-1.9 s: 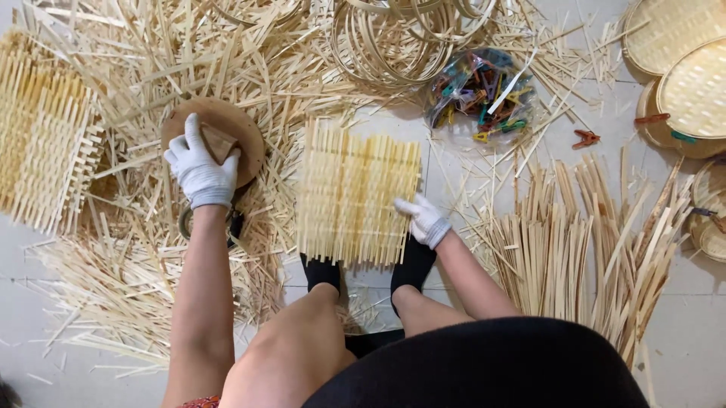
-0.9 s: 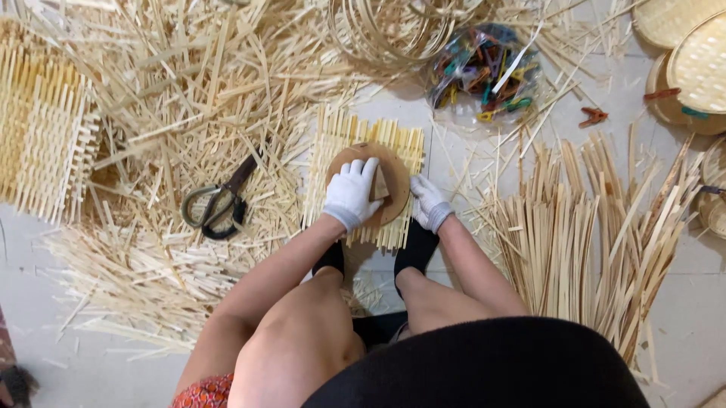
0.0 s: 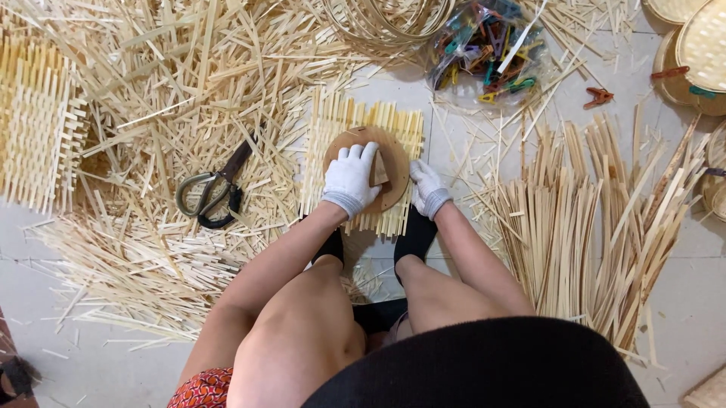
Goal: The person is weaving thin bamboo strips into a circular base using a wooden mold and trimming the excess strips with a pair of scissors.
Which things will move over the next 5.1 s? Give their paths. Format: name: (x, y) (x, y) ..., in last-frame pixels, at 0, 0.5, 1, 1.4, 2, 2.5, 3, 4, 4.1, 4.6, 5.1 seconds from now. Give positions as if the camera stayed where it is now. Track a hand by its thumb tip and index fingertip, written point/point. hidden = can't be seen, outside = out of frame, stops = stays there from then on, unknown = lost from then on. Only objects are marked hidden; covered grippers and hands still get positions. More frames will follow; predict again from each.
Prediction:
woven bamboo mat: (362, 164) (361, 161) (366, 169) (365, 171) (367, 174) (369, 171) (379, 147) (380, 153) stops
thin bamboo strip: hidden hidden hidden hidden (317, 146) (267, 184) hidden hidden hidden hidden hidden
left hand: (378, 188)/(372, 144) (375, 185)/(369, 139) (323, 124)/(318, 113) (287, 113)/(292, 119) (306, 98)/(298, 99) (216, 147)/(222, 135) (107, 269)/(64, 288) (356, 198)/(374, 155) (352, 188)/(374, 151) (348, 184)/(371, 147) (344, 185)/(372, 150)
right hand: (411, 164)/(408, 158) (412, 157)/(408, 153) (393, 181)/(389, 166) (393, 183)/(389, 166) (392, 185)/(388, 167) (394, 184)/(389, 167) (395, 177)/(393, 156) (402, 198)/(387, 167) (392, 197)/(391, 156) (386, 200)/(393, 148) (393, 172)/(390, 135)

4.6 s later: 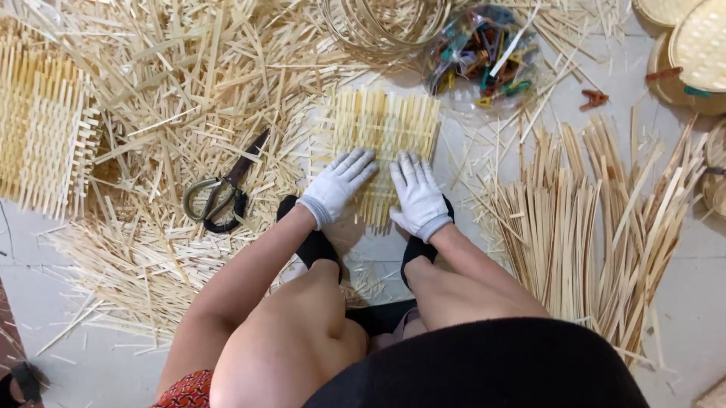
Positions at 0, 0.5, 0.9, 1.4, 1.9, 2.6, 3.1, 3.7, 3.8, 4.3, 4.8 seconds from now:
woven bamboo mat: (379, 158) (378, 163) (374, 167) (375, 162) (377, 151) (379, 156) (374, 154) (374, 146) (373, 147) (373, 159) (369, 170)
left hand: (353, 194)/(374, 158) (349, 196)/(375, 162) (357, 152)/(360, 104) (358, 148)/(360, 111) (361, 165)/(368, 140) (366, 172)/(371, 144) (361, 181)/(378, 150) (377, 211)/(381, 160) (373, 204)/(380, 162) (379, 204)/(386, 163) (380, 220)/(380, 175)
right hand: (390, 210)/(395, 159) (396, 182)/(393, 147) (395, 177)/(408, 110) (393, 172)/(403, 116) (396, 169)/(417, 129) (405, 165)/(430, 134) (400, 162)/(424, 126) (374, 207)/(391, 153) (374, 197)/(389, 153) (366, 128)/(366, 94) (365, 161)/(375, 127)

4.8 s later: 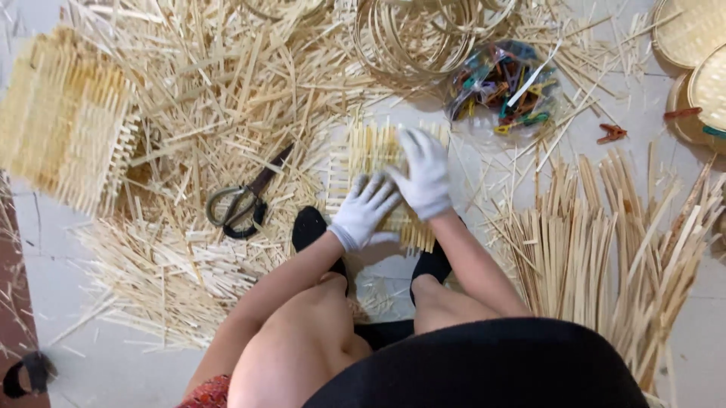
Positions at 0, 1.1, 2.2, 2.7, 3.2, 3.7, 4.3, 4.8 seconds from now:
bamboo hoop: hidden hidden (468, 45) (409, 127) (398, 173) (392, 179) (386, 169) (384, 167)
left hand: (395, 234)/(397, 189) (373, 192)/(351, 178) (373, 203)/(387, 185) (375, 173)/(374, 146) (345, 167)/(334, 136) (347, 174)/(344, 157) (345, 167)/(341, 153) (345, 163)/(341, 136)
right hand: (384, 175)/(396, 143) (416, 193)/(433, 180) (459, 113)/(451, 108) (432, 187)/(423, 167) (446, 183)/(436, 172) (432, 174)/(438, 160) (426, 168)/(431, 153) (425, 163)/(432, 145)

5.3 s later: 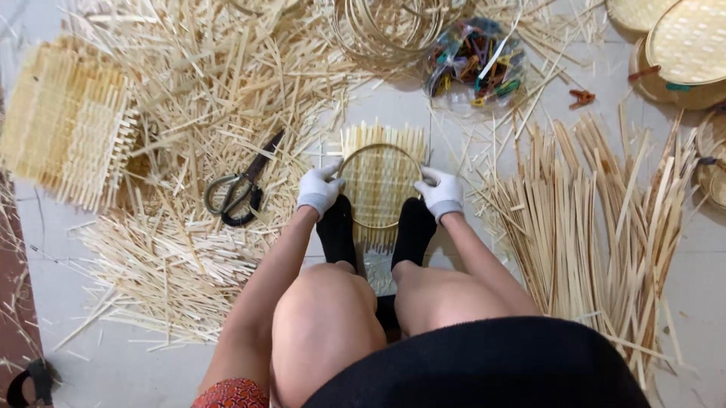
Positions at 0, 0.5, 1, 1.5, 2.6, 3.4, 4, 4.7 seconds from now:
woven bamboo mat: (380, 186) (380, 186) (380, 186) (374, 198) (379, 202) (377, 196) (376, 205) (379, 210)
bamboo hoop: (380, 186) (379, 194) (377, 196) (375, 192) (380, 195) (377, 195) (376, 200) (378, 204)
left hand: (343, 181)/(341, 158) (339, 191)/(339, 169) (338, 190)/(336, 169) (368, 164)/(380, 146) (380, 167)/(387, 153) (355, 173)/(361, 155) (353, 181)/(356, 164) (356, 180)/(354, 167)
right hand: (417, 184)/(423, 170) (416, 193)/(418, 179) (415, 190)/(417, 177) (402, 164)/(398, 152) (394, 149)/(396, 153) (389, 147)/(391, 137) (366, 159)/(367, 155) (364, 157)/(371, 161)

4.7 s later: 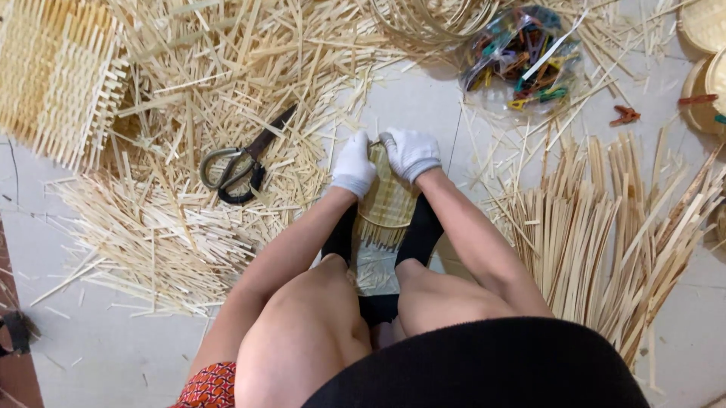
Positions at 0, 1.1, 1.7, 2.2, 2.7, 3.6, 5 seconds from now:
woven bamboo mat: (388, 193) (392, 186) (395, 184) (393, 185) (389, 184) (388, 193) (415, 124)
bamboo hoop: (388, 186) (393, 183) (396, 188) (392, 186) (389, 184) (388, 191) (415, 124)
left hand: (366, 156)/(366, 142) (384, 220)/(382, 230) (382, 145)/(376, 144) (388, 149)/(397, 140) (390, 138)/(392, 133) (366, 157)/(366, 150) (374, 141)/(368, 118)
right hand: (381, 134)/(387, 139) (351, 145)/(366, 152) (438, 176)/(443, 174) (415, 149)/(406, 138) (408, 132)/(411, 134) (374, 142)/(379, 143) (467, 129)/(459, 118)

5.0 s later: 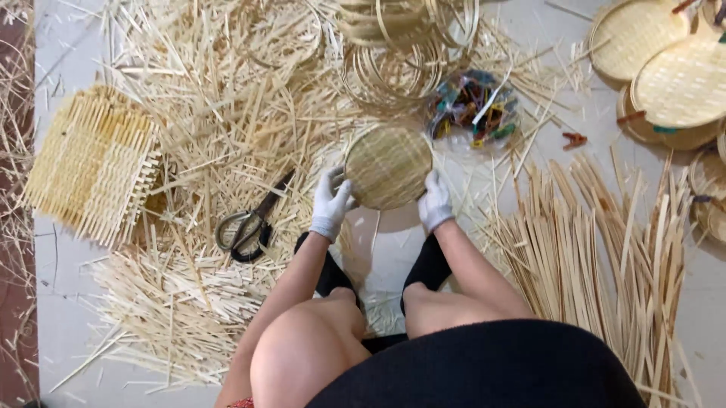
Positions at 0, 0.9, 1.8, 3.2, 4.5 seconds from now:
woven bamboo mat: (388, 167) (372, 179) (379, 200) (391, 198) (387, 160)
round wooden mold with block handle: hidden (366, 166) (379, 199) (390, 197) (385, 156)
bamboo hoop: (388, 167) (373, 183) (379, 204) (392, 201) (387, 163)
left hand: (352, 181)/(346, 166) (362, 186)/(364, 172) (339, 234)/(333, 219) (333, 234)/(335, 224) (267, 247)/(250, 251)
right hand: (435, 166)/(428, 159) (389, 183)/(385, 171) (399, 234)/(392, 230) (378, 214)/(384, 172) (571, 263)/(572, 245)

